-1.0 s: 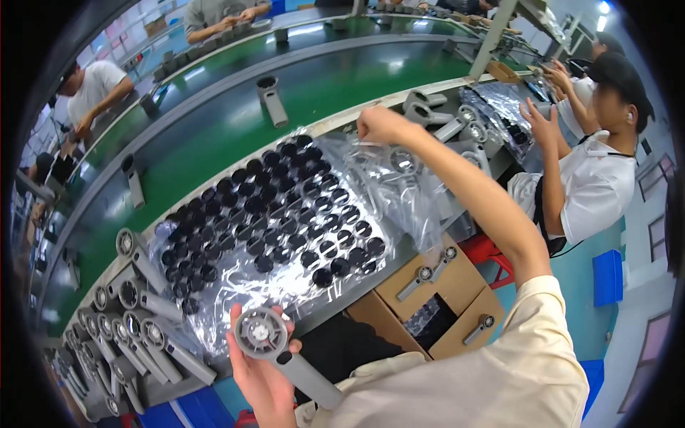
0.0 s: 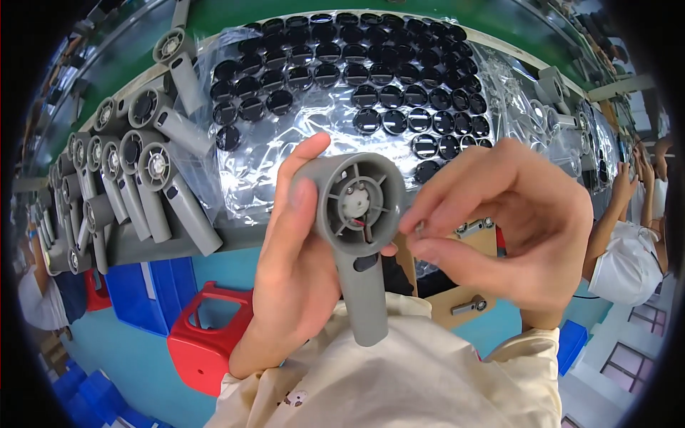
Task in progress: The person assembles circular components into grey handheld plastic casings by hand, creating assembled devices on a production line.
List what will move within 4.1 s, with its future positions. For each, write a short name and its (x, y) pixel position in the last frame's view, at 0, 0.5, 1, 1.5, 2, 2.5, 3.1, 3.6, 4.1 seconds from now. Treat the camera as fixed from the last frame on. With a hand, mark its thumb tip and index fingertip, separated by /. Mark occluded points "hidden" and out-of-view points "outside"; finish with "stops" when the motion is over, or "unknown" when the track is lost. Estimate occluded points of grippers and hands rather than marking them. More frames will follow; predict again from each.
grey handheld fan casing: (356, 230) (316, 250) (292, 257) (293, 240) (312, 247) (295, 220) (354, 238) (320, 262) hidden
black round cap: (367, 121) (367, 121) (367, 121) (367, 121) (367, 121) (381, 129) (484, 226) (429, 262) (421, 263)
left hand: (274, 182)/(323, 134) (233, 206)/(291, 149) (232, 217)/(269, 163) (240, 220)/(274, 168) (251, 213)/(286, 175) (236, 181)/(266, 148) (233, 207)/(291, 145) (222, 308)/(261, 161) unknown
right hand: (434, 245)/(446, 219) (395, 259)/(367, 249) (326, 289)/(300, 255) (299, 287)/(264, 262) (415, 152)/(417, 135) (382, 146)/(380, 127) (465, 283)/(502, 187) (435, 311)/(469, 239) (428, 333)/(449, 223)

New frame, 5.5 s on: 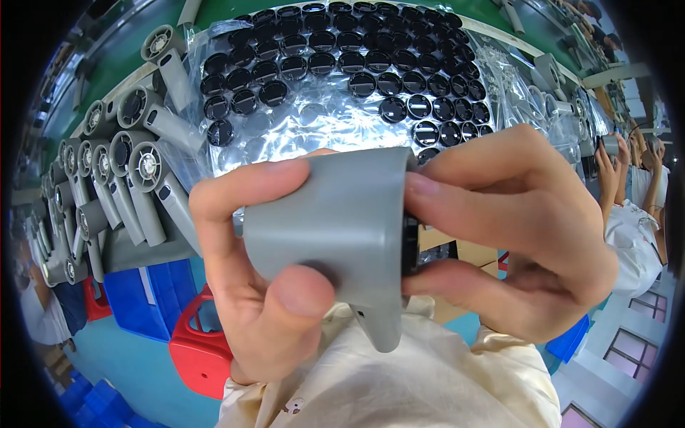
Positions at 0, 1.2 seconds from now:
grey handheld fan casing: (337, 233) (385, 187)
black round cap: (410, 242) (417, 224)
left hand: (263, 288)/(267, 150) (398, 264)/(329, 170)
right hand: (413, 290)/(423, 216) (445, 262)/(420, 108)

